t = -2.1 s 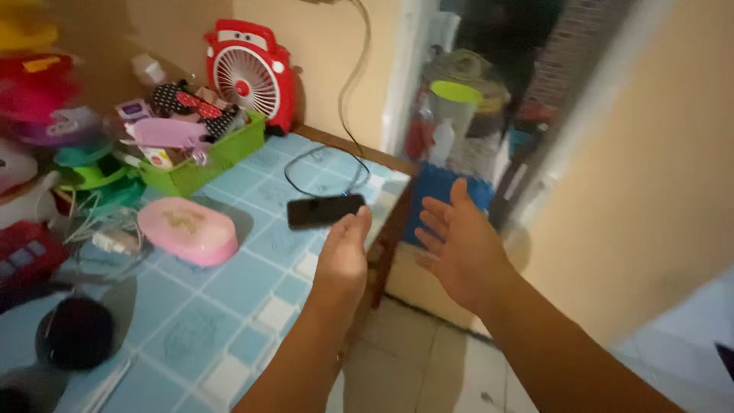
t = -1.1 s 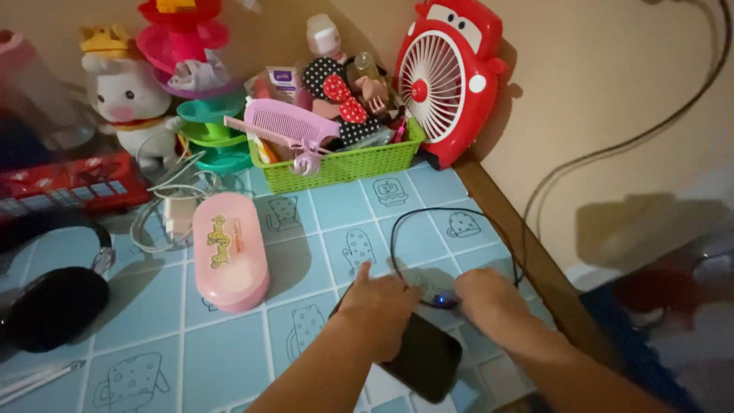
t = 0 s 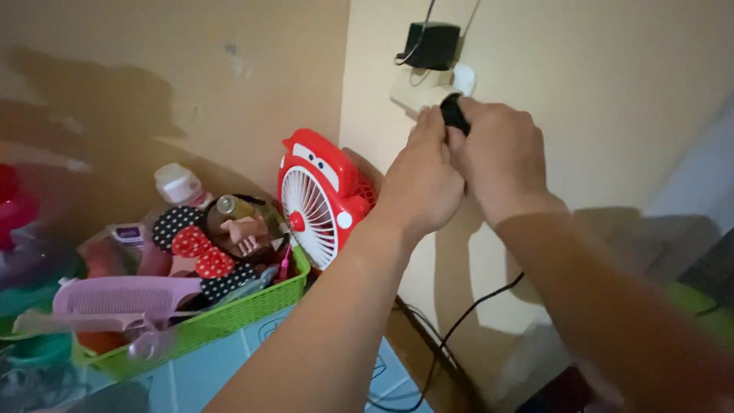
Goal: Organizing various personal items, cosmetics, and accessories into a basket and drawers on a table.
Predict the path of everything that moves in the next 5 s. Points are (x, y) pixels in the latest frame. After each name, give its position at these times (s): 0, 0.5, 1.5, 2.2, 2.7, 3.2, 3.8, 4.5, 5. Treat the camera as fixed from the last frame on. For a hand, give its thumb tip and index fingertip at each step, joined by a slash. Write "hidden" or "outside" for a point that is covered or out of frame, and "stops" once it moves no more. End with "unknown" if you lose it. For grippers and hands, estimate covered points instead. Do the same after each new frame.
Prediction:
black charger with cable: (455, 112) (441, 148) outside outside outside outside outside outside outside
left hand: (458, 136)/(451, 117) (418, 128)/(396, 103) outside outside outside outside outside outside outside
right hand: (446, 131)/(461, 120) (436, 153)/(443, 136) outside outside outside outside outside outside outside

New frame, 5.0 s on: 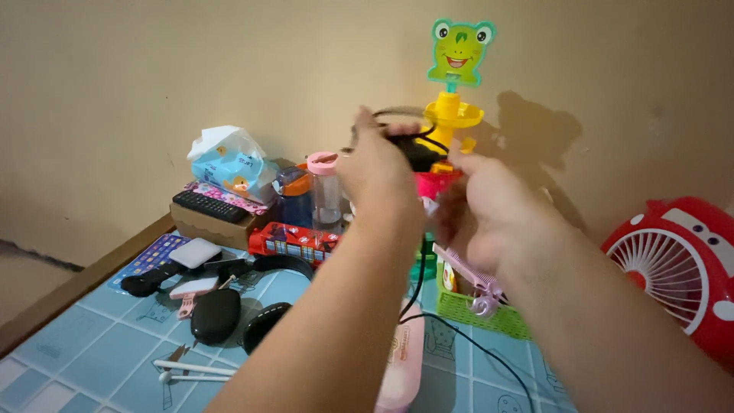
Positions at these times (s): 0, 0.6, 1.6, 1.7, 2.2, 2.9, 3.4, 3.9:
black charger with cable: (413, 149) (408, 187) (449, 175) (443, 179) (391, 182) (397, 223) (412, 206) (419, 192)
left hand: (361, 105)/(392, 122) (377, 127)/(394, 149) (433, 141)/(438, 148) (423, 129)/(435, 140) (350, 149)/(365, 166) (387, 181)/(384, 204) (396, 187)/(365, 150) (405, 158)/(380, 174)
right hand: (448, 154)/(427, 169) (411, 143)/(401, 151) (471, 123)/(473, 129) (466, 128)/(465, 137) (453, 145)/(422, 209) (407, 189)/(394, 182) (416, 193)/(408, 184) (423, 152)/(423, 153)

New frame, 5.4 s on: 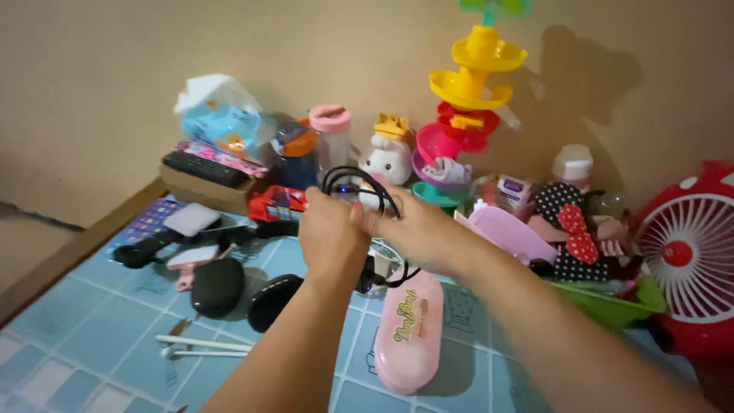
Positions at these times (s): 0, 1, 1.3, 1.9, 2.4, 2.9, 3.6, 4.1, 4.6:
black smartphone: hidden hidden hidden outside outside outside outside (370, 360) (362, 341)
black charger with cable: (369, 229) (394, 238) (390, 233) (389, 247) stops
pink oval case: (409, 328) (409, 328) (409, 328) (409, 328) (409, 328) (409, 328) (364, 321) (323, 320) (310, 330)
left hand: (341, 203)/(322, 201) (396, 234)/(385, 232) (381, 225)/(377, 223) (478, 362)/(464, 352) outside (434, 386)/(414, 356) (368, 369)/(340, 308) (336, 368)/(305, 303) (437, 299)/(428, 263)
right hand: (368, 189)/(358, 182) (422, 227)/(436, 198) (421, 237)/(420, 224) (509, 337)/(496, 344) (532, 388)/(538, 377) (489, 371)/(486, 354) (436, 400)/(430, 402) (391, 349)/(405, 353) (518, 295)/(546, 279)

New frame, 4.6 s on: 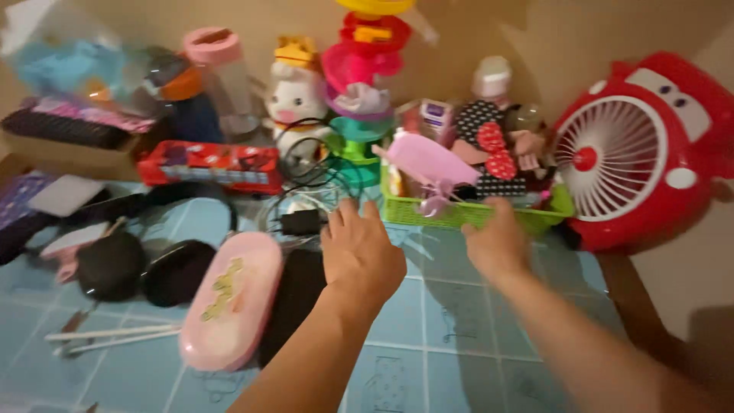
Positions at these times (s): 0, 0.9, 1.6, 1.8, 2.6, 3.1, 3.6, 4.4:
green plastic basket: (476, 201) (506, 217) (535, 313) (548, 346) (558, 398) stops
polka-dot headband with red bow: (494, 151) (494, 151) (494, 151) (494, 151) (553, 235) (395, 294) outside outside
wide lilac-pink comb: (431, 159) (431, 159) (431, 159) (431, 159) (431, 159) (431, 159) (431, 159) (407, 282)
pale pink tail comb: (404, 169) (404, 169) (404, 169) (404, 169) (404, 169) (404, 169) (404, 169) (389, 287)
left hand: (378, 244)/(365, 208) (432, 266)/(424, 204) (430, 338)/(416, 276) (423, 363)/(411, 300) (475, 339)/(475, 319) (316, 175)/(345, 177) (277, 372)/(297, 383) (367, 320)/(354, 268)
right hand: (465, 226)/(491, 206) (510, 251)/(494, 220) (527, 336)/(515, 303) (542, 352)/(524, 329) (555, 262)/(564, 245) (430, 357)/(432, 292) outside (428, 305)/(430, 275)

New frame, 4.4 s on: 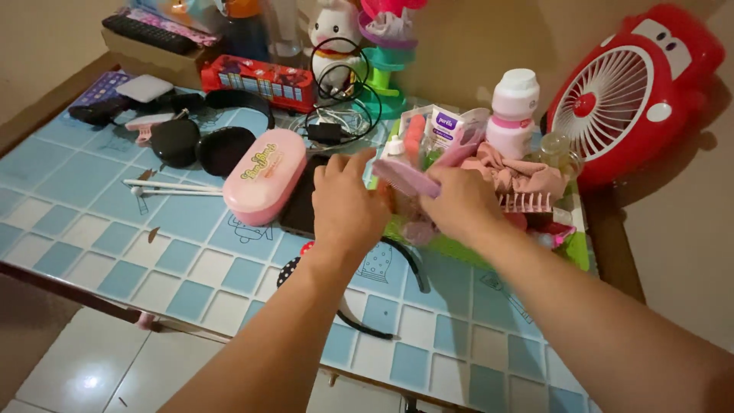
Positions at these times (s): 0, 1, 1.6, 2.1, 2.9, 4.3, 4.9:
wide lilac-pink comb: (411, 178) (485, 288) (453, 313) stops
pale pink tail comb: (396, 181) hidden (465, 346) stops
dusty pink fabric scrunchie: (518, 174) (518, 174) (507, 161) (679, 104) (543, 320) stops
white and pink bottle: (513, 112) (513, 112) (513, 112) (513, 112) (510, 132) (179, 232) (210, 232)
small yellowish clear bottle: (556, 150) (556, 150) (556, 150) (556, 150) (545, 161) (271, 254) (277, 233)
left hand: (377, 191)/(371, 151) (439, 264)/(426, 269) (489, 179)/(497, 159) (690, 158)/(703, 35) (475, 134)/(459, 107) (216, 214)/(166, 178) (250, 258)/(209, 229)
right hand: (425, 200)/(430, 180) (479, 284)/(491, 289) (516, 177)/(518, 158) (693, 99)/(705, 59) (531, 178)/(556, 135) (292, 269)/(286, 242) (271, 250)/(277, 230)

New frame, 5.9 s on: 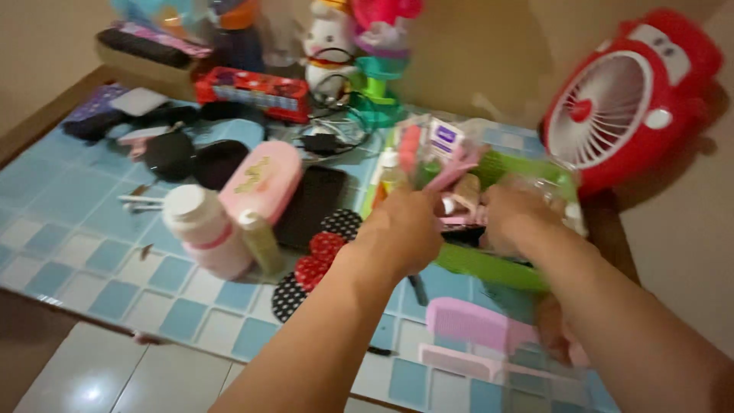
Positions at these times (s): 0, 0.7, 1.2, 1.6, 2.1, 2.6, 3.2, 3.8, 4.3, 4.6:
pink vented hairbrush: (473, 216) (590, 306) (498, 325) stops
pink face mask: (452, 170) (452, 170) (452, 170) (477, 155) (576, 133) (568, 247) (564, 300) stops
beige comb with brown handle: hidden hidden hidden hidden hidden hidden (477, 188) (521, 304) (505, 288) (503, 291)
left hand: (430, 224)/(437, 215) (482, 254)/(482, 250) (438, 294)/(435, 290) (453, 207)/(452, 199) (489, 142)/(463, 116) (467, 195)/(462, 183) (448, 190)/(448, 188) (507, 280)/(502, 268) (464, 271)/(460, 268) (492, 202)/(482, 199)
right hand: (486, 234)/(489, 199) (582, 314)/(568, 313) (564, 245)/(562, 252) (469, 177)/(465, 148) (592, 139)/(581, 136) (557, 250)/(563, 250) (493, 172)/(505, 166) (589, 315)/(572, 306) (531, 236)/(549, 244) (516, 167)/(520, 168)

